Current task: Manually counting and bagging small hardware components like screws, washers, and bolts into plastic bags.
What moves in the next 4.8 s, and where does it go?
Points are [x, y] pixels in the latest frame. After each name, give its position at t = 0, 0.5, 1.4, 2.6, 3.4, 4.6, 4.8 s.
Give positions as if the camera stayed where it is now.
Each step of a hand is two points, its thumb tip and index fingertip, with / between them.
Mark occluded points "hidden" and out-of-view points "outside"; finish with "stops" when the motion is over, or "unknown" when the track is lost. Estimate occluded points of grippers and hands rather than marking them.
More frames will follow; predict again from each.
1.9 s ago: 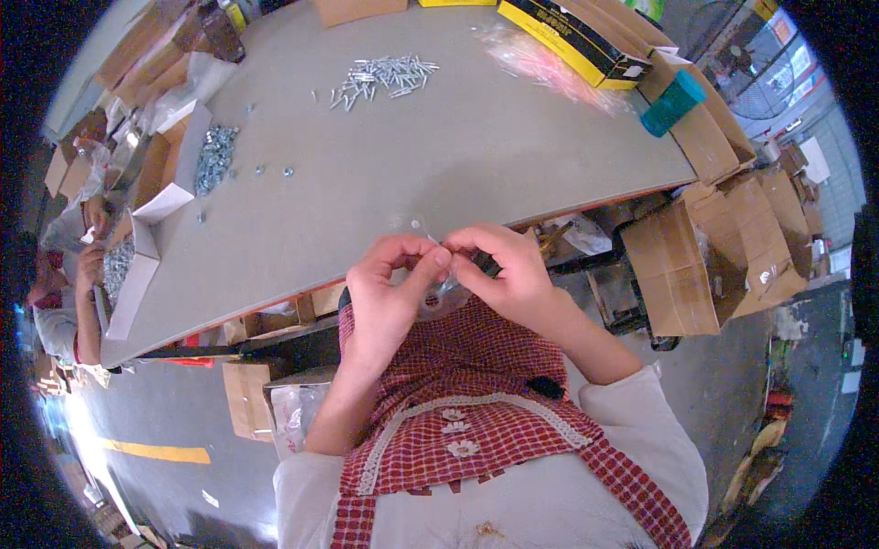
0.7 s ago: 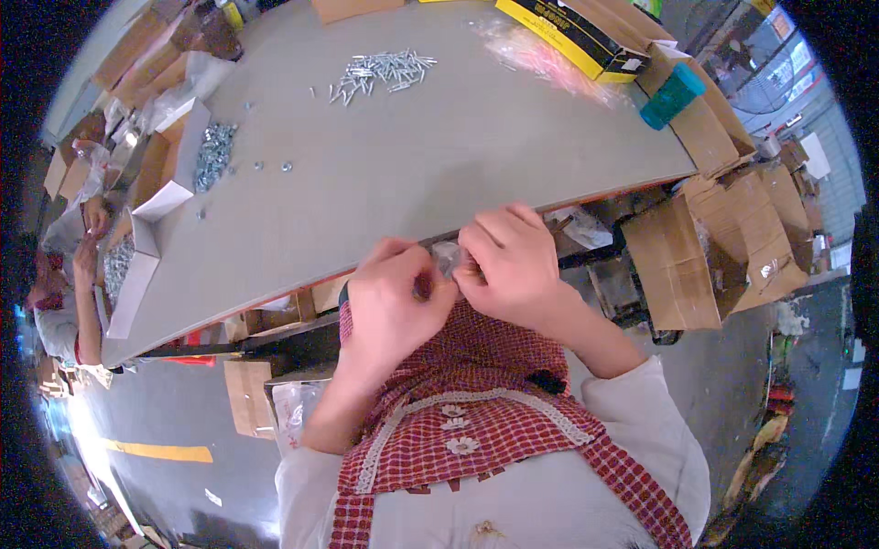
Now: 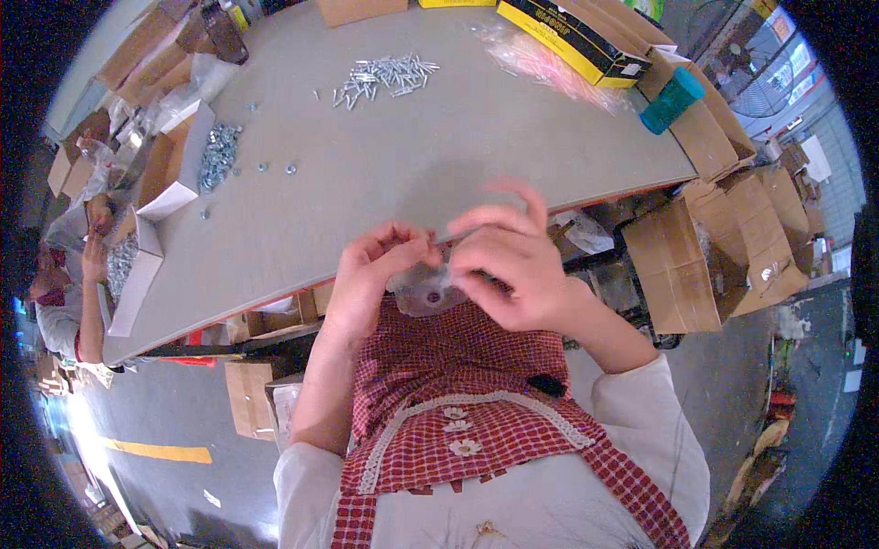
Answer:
small clear zip bag: [439, 258] [425, 197] hidden [391, 336] hidden hidden hidden
small bunch of steel nuts: hidden hidden hidden [264, 174] [272, 169] [313, 162] [302, 167]
left hand: [424, 247]/[433, 249] [330, 208]/[332, 209] [342, 259]/[332, 245] [413, 333]/[388, 321] [411, 331]/[388, 319] [457, 324]/[444, 314] [465, 320]/[451, 306]
right hand: [464, 285]/[463, 276] [487, 267]/[458, 236] [368, 285]/[333, 279] [260, 203]/[253, 153] [281, 189]/[267, 154] [319, 146]/[308, 142] [304, 162]/[291, 160]

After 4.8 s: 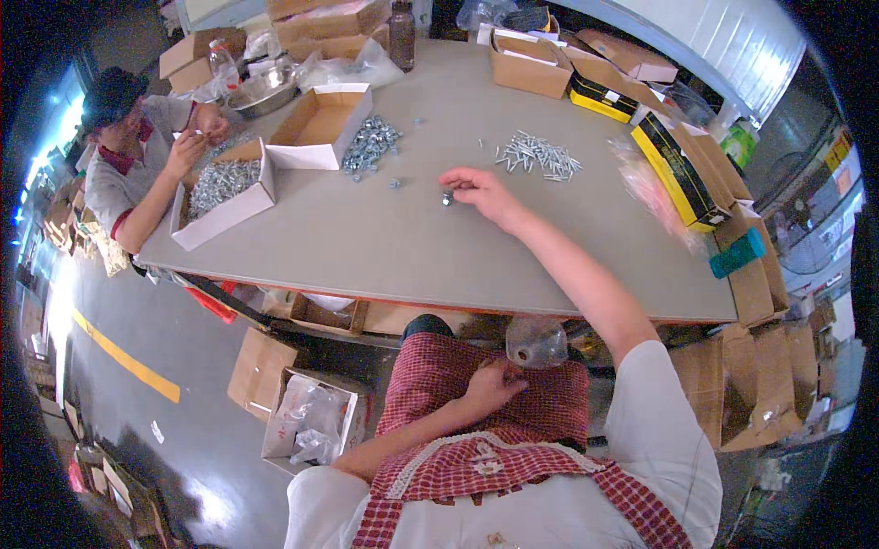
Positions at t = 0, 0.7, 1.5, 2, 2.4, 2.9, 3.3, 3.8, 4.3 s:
small bunch of steel nuts: [449, 198] [556, 241] [515, 353] hidden hidden hidden hidden hidden hidden
small bunch of silver screws: hidden hidden hidden hidden hidden hidden [556, 209] [546, 207] [534, 205]
left hand: [525, 384]/[515, 369] [533, 376]/[525, 370] [542, 362]/[533, 343] [562, 362]/[552, 337] [563, 361]/[554, 345] [557, 363]/[547, 353] [545, 367]/[533, 360] stops
right hand: [454, 195]/[442, 186] [558, 220]/[542, 217] [544, 247]/[528, 258] [553, 205]/[558, 177] [560, 207]/[563, 179] [563, 241]/[564, 207] [577, 223]/[577, 193] [504, 206]/[500, 175] [529, 250]/[527, 212]

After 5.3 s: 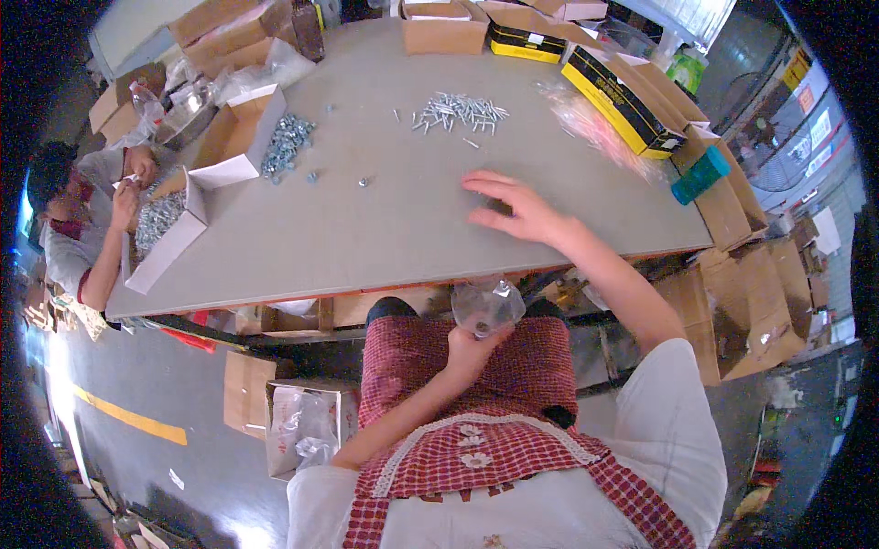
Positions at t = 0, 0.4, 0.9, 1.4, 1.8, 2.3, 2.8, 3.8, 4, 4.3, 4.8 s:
small clear zip bag: hidden hidden hidden hidden hidden hidden [476, 299] [491, 267] [536, 265] [614, 271] [655, 269]
small bunch of silver screws: [497, 206] [490, 211] [489, 311] hidden hidden hidden hidden hidden hidden hidden hidden
left hand: [507, 328]/[498, 326] [505, 330]/[493, 321] [506, 319]/[493, 309] [501, 326]/[496, 316] [455, 314]/[458, 327] [480, 300]/[483, 305] [453, 289]/[451, 282] [473, 236]/[477, 238] [519, 234]/[525, 237] [506, 223]/[511, 220] [473, 217]/[477, 209]
right hand: [478, 213]/[467, 184] [479, 176]/[468, 210] [520, 308]/[516, 307] [504, 330]/[491, 314] [453, 354]/[430, 324] [459, 336]/[441, 308] [472, 293]/[476, 276] [536, 242]/[513, 246] [553, 282]/[529, 272] [601, 296]/[601, 277] [642, 298]/[641, 280]

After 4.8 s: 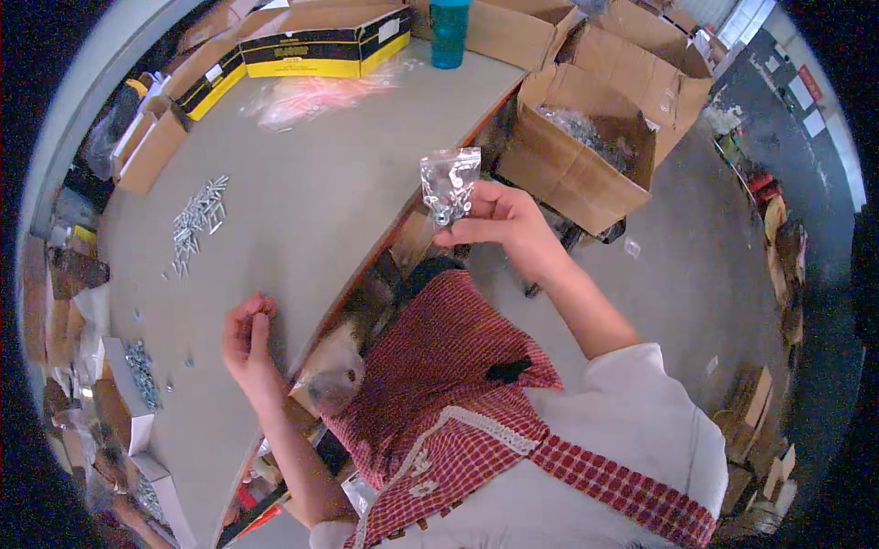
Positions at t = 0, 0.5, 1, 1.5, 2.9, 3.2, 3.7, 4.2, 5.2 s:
small clear zip bag: [449, 185] [539, 111] hidden hidden hidden hidden hidden hidden hidden
small clear zip bag: hidden hidden hidden [398, 80] [313, 332] [324, 346] [316, 332] [280, 347] [259, 385]
left hand: [261, 315]/[259, 303] [254, 317]/[250, 305] [254, 319]/[245, 307] [262, 311]/[259, 305] [293, 330]/[279, 333] [311, 333]/[328, 337] [313, 346]/[310, 352] [262, 349]/[278, 349] [262, 365]/[254, 377]
right hand: [460, 231]/[445, 210] [547, 136]/[526, 126] [388, 95]/[385, 83] [390, 82]/[396, 85] [329, 335]/[336, 321] [329, 348]/[338, 340] [332, 318]/[332, 310] [311, 351]/[288, 356] [225, 224]/[215, 216]

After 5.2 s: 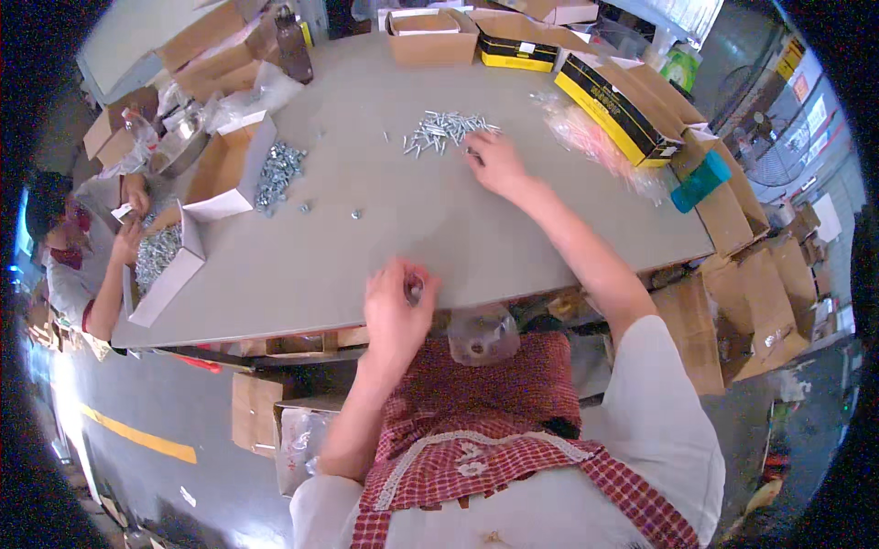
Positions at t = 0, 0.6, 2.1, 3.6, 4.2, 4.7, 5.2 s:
small clear zip bag: [415, 288] [455, 369] hidden hidden hidden hidden hidden
small bunch of silver screws: [474, 152] [491, 179] [474, 356] hidden hidden hidden hidden
left hand: [434, 278]/[419, 280] [472, 368]/[456, 360] [507, 357]/[494, 340] [518, 338]/[497, 315] stops
right hand: [471, 158]/[467, 145] [514, 194]/[493, 161] [498, 346]/[483, 351] [327, 203]/[316, 196] [332, 181]/[328, 175] [325, 176]/[306, 176] [309, 204]/[305, 201]

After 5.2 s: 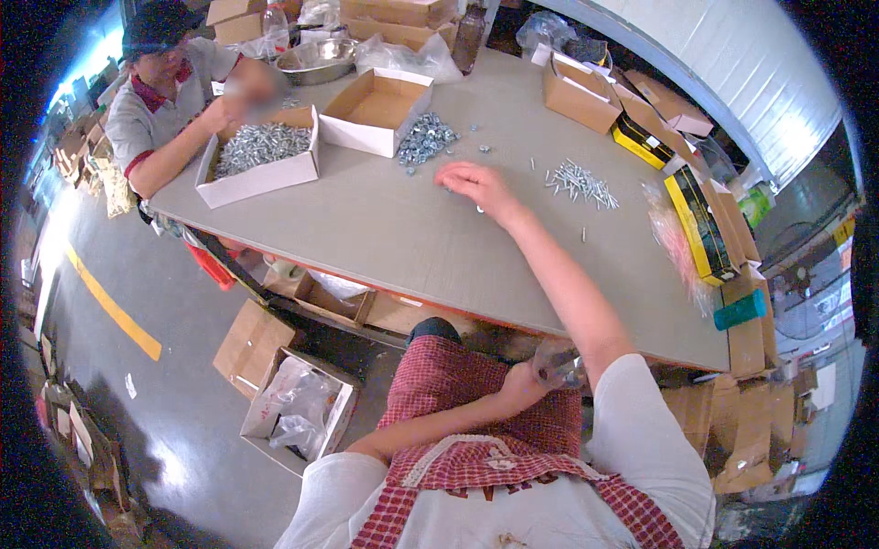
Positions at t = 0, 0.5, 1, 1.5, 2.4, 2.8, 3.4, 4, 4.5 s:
small clear zip bag: hidden hidden hidden hidden hidden [520, 384] [577, 373] [720, 372] hidden
small bunch of steel nuts: hidden hidden [529, 240] [554, 243] [576, 366] hidden hidden hidden hidden
left hand: [564, 378]/[553, 352] [560, 376]/[547, 352] [560, 382]/[549, 360] [553, 378]/[539, 360] [526, 391]/[523, 371] [527, 406]/[540, 377] [568, 356]/[574, 352] [450, 141]/[467, 118] [495, 177]/[492, 169]
right hand: [449, 182]/[443, 177] [422, 188]/[409, 171] [521, 238]/[513, 232] [558, 218]/[537, 227] [579, 384]/[578, 376] [546, 389]/[545, 380] [584, 369]/[588, 358] [726, 385]/[724, 382] [615, 269]/[616, 253]

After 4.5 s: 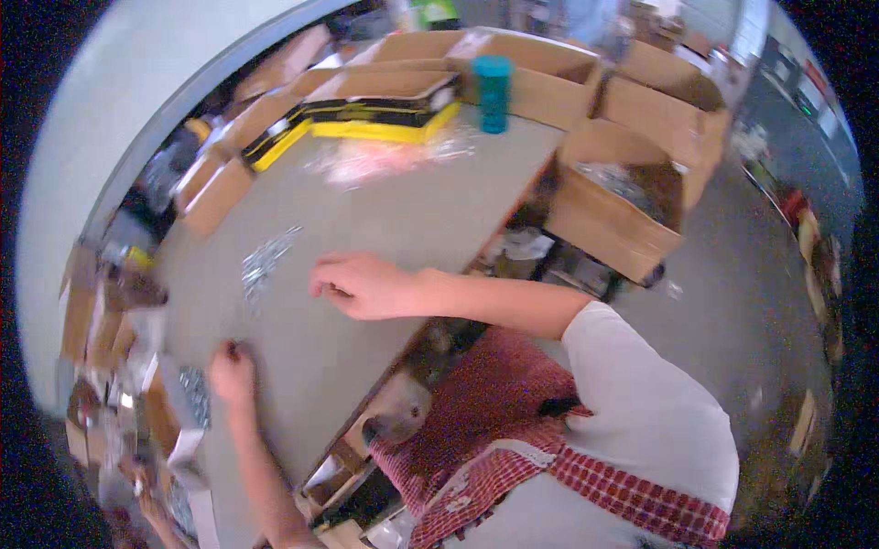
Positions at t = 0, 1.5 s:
left hand: [240, 349]/[234, 345] [260, 345]/[268, 355]
right hand: [334, 299]/[318, 291] [269, 343]/[271, 336]

